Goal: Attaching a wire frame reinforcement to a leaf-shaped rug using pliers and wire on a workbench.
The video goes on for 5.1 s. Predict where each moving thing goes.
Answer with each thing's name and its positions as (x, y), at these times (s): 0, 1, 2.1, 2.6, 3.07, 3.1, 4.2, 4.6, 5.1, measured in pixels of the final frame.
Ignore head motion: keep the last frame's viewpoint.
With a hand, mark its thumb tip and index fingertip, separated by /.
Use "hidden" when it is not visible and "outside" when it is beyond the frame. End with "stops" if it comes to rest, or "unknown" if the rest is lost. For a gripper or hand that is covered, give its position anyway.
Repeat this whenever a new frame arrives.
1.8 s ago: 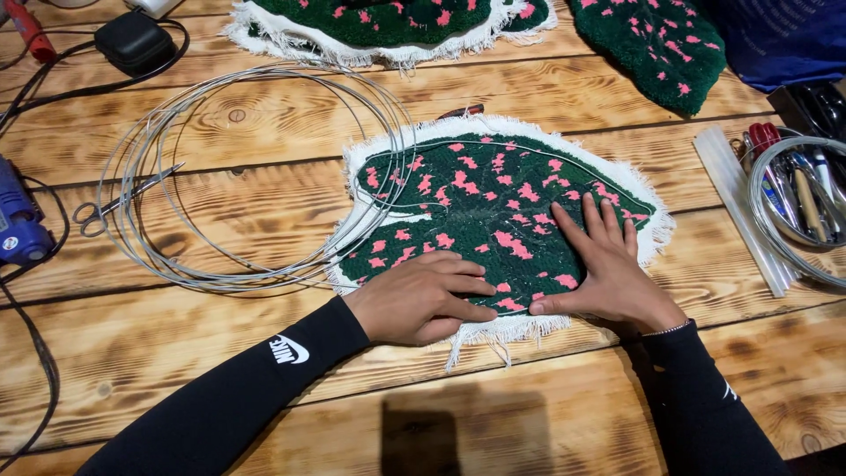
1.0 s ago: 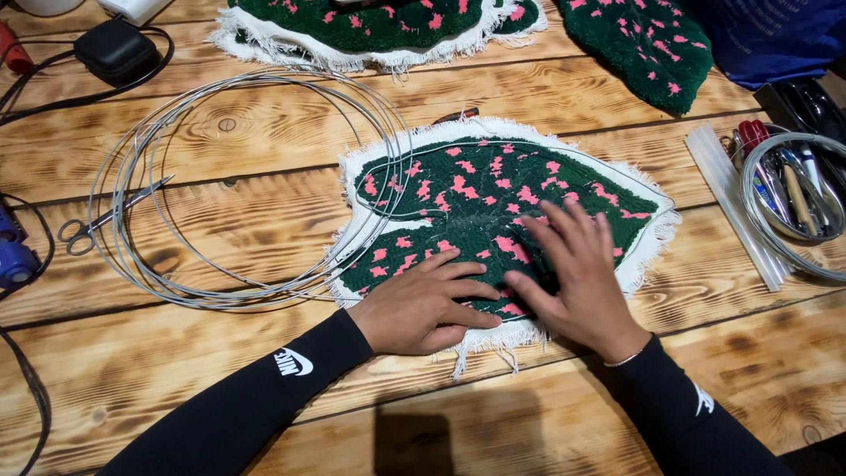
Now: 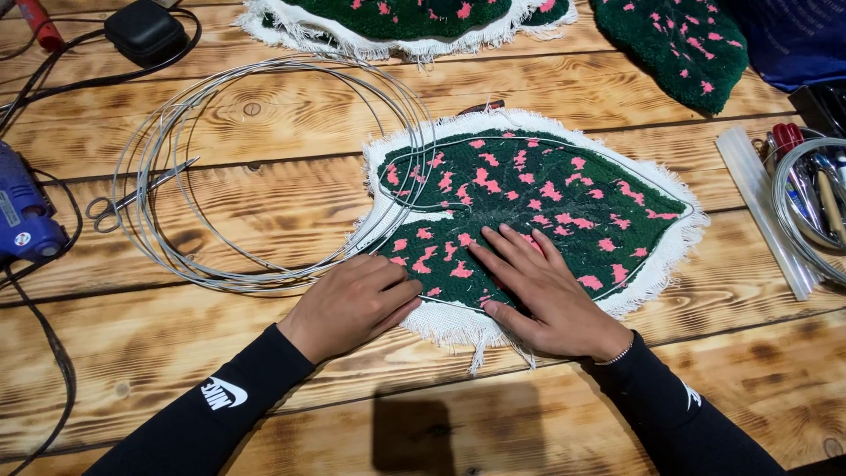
coil of silver wire: (272, 175) (259, 172) (273, 166) (274, 162) (270, 156) (271, 157) (270, 175) stops
left hand: (416, 308)/(413, 296) (411, 301)/(404, 286) (448, 302)/(415, 287) (447, 300)/(415, 289) (450, 301)/(416, 286) (450, 301)/(416, 285) (433, 302)/(412, 294) (422, 303)/(421, 294) (377, 306)/(375, 292)
right hand: (488, 308)/(472, 242) (485, 308)/(468, 249) (485, 305)/(466, 268) (492, 328)/(482, 312) (490, 333)/(486, 320) (490, 333)/(486, 320) (489, 330)/(482, 313) (481, 337)/(458, 291) (475, 338)/(450, 297)

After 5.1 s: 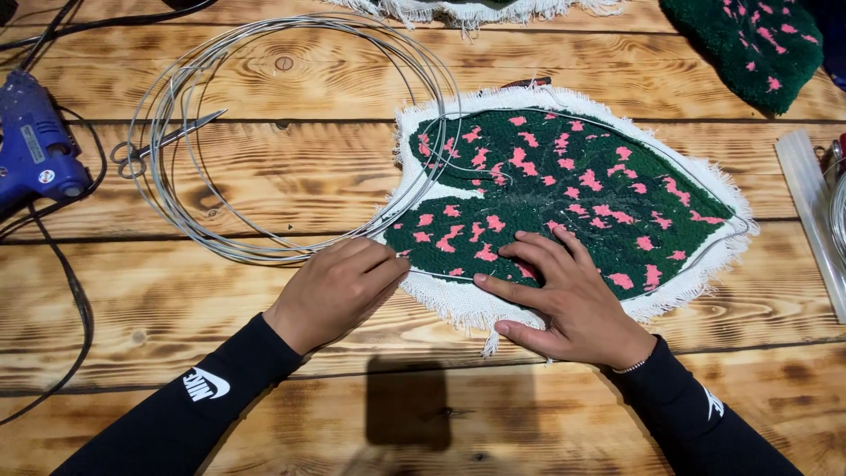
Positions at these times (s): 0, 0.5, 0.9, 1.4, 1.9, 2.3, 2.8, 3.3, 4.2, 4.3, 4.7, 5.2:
coil of silver wire: (295, 140) (284, 121) (281, 108) (284, 82) (295, 108) (293, 114) (291, 112) (288, 95) (306, 120) (306, 120) (308, 119) (271, 93)
left hand: (400, 285)/(399, 270) (355, 266)/(357, 251) (342, 262)/(379, 253) (336, 245)/(385, 249) (354, 272)/(403, 267) (360, 278)/(401, 264) (359, 279)/(397, 265) (359, 265)/(376, 257) (210, 123)/(185, 95) (192, 109)/(137, 74) (185, 104)/(161, 123) (87, 11)/(114, 22)
right hand: (497, 328)/(475, 283) (494, 328)/(475, 284) (494, 328)/(475, 285) (493, 330)/(472, 288) (490, 330)/(470, 284) (475, 334)/(467, 267) (452, 356)/(420, 275) (448, 357)/(420, 266) (442, 359)/(418, 274) stops

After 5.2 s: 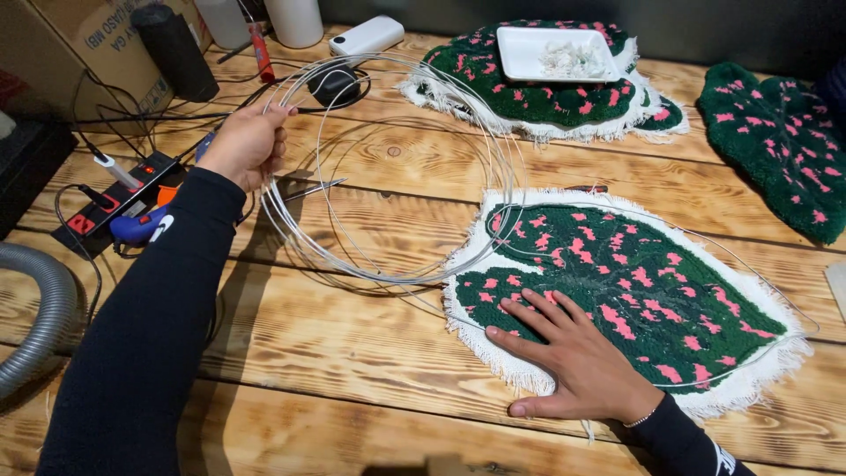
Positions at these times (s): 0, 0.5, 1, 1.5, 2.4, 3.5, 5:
coil of silver wire: (389, 169) (252, 104) (315, 145) (377, 183) (377, 169) (380, 145) (382, 164)
left hand: (280, 107)/(293, 114) (122, 36)/(115, 30) (215, 90)/(214, 98) (379, 263)/(369, 285) (426, 258)/(422, 257) (461, 249)/(440, 240) (447, 314)/(433, 281)
right hand: (509, 414)/(492, 331) (507, 416)/(489, 335) (505, 414)/(487, 334) (506, 412)/(489, 330) (506, 412)/(492, 322) (506, 413)/(490, 326) (501, 436)/(480, 335)

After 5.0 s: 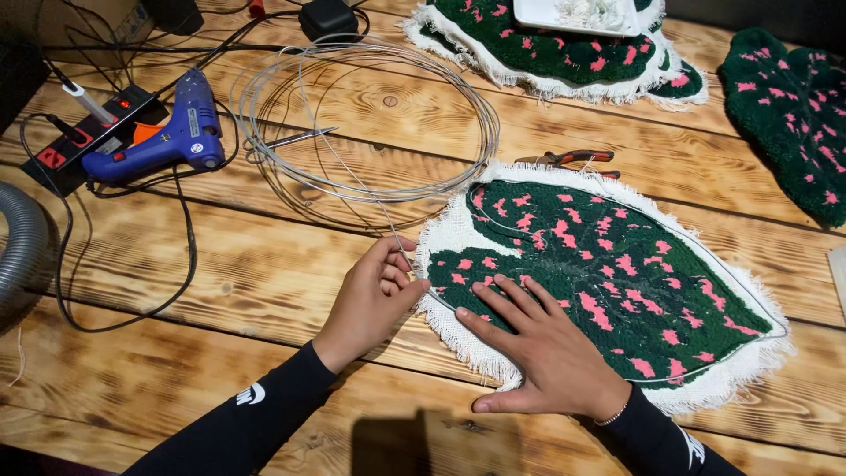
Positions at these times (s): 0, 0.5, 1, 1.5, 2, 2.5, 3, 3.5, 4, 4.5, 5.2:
coil of silver wire: (366, 122) (389, 124) (385, 122) (389, 124) (387, 126) (387, 125) (387, 131) (387, 131) (387, 131) (407, 111) (460, 107)
left hand: (429, 286)/(417, 251) (432, 284)/(405, 223) (437, 289)/(404, 224) (435, 284)/(428, 245) (414, 266)/(386, 218) (434, 284)/(385, 215) (470, 336)/(471, 293) (493, 379)/(498, 326) (492, 380)/(497, 326) (495, 387)/(497, 327) (497, 388)/(497, 325)
right hand: (471, 412)/(460, 311) (469, 413)/(463, 306) (470, 412)/(463, 307) (483, 399)/(486, 318) (492, 401)/(486, 322) (493, 403)/(486, 325) (505, 387)/(491, 325) (546, 328)/(517, 313) (424, 260)/(396, 229) (414, 271)/(401, 238) (432, 278)/(428, 226)

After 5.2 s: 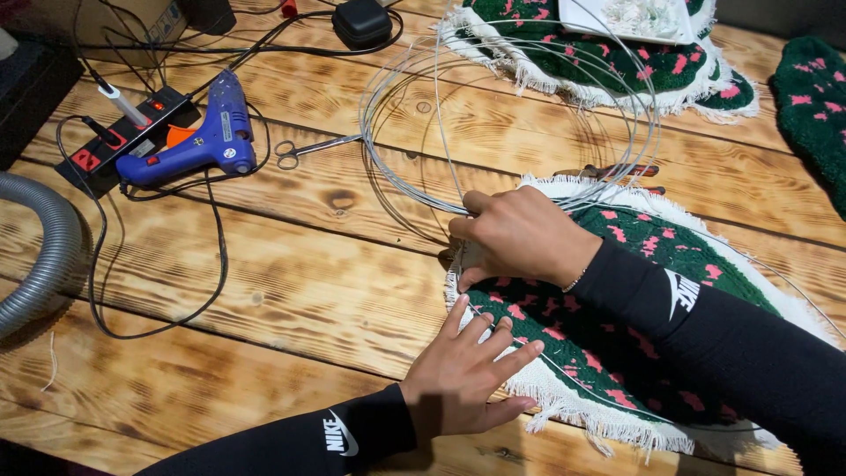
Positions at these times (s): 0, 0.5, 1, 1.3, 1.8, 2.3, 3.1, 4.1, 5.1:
coil of silver wire: (509, 112) (536, 119) (582, 147) (616, 169) (649, 217) (650, 223) (673, 243) (664, 225) (704, 196)
left hand: (535, 409)/(536, 342) (535, 410)/(536, 343) (534, 413)/(535, 345) (533, 416)/(539, 346) (530, 414)/(536, 345) (532, 418)/(537, 351) (530, 417)/(538, 347) (533, 368)/(539, 348) (527, 337)/(515, 295)
right hand: (470, 290)/(468, 236) (469, 269)/(492, 246) (472, 271)/(482, 240) (476, 274)/(497, 244) (475, 275)/(512, 264) (471, 287)/(503, 264) (544, 291)/(496, 263) (574, 301)/(552, 236) (627, 266)/(632, 250)

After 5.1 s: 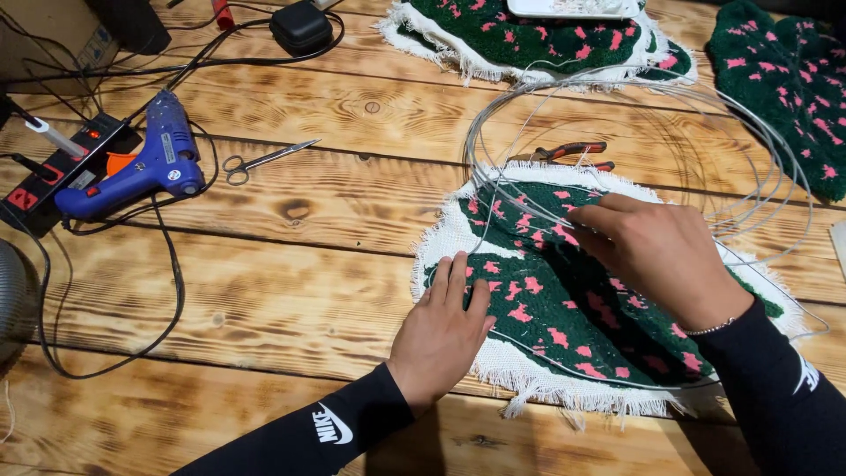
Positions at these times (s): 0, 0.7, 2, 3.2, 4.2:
coil of silver wire: (637, 165) (614, 184) (668, 261) (657, 286) (658, 292)
left hand: (490, 322)/(474, 282) (503, 336)/(476, 279) (506, 341)/(478, 273) (500, 326)/(484, 265) (479, 271)/(478, 270)
right hand: (573, 241)/(578, 226) (488, 251)/(487, 229) (489, 260)/(511, 252) (566, 247)/(533, 243) (519, 262)/(537, 253)

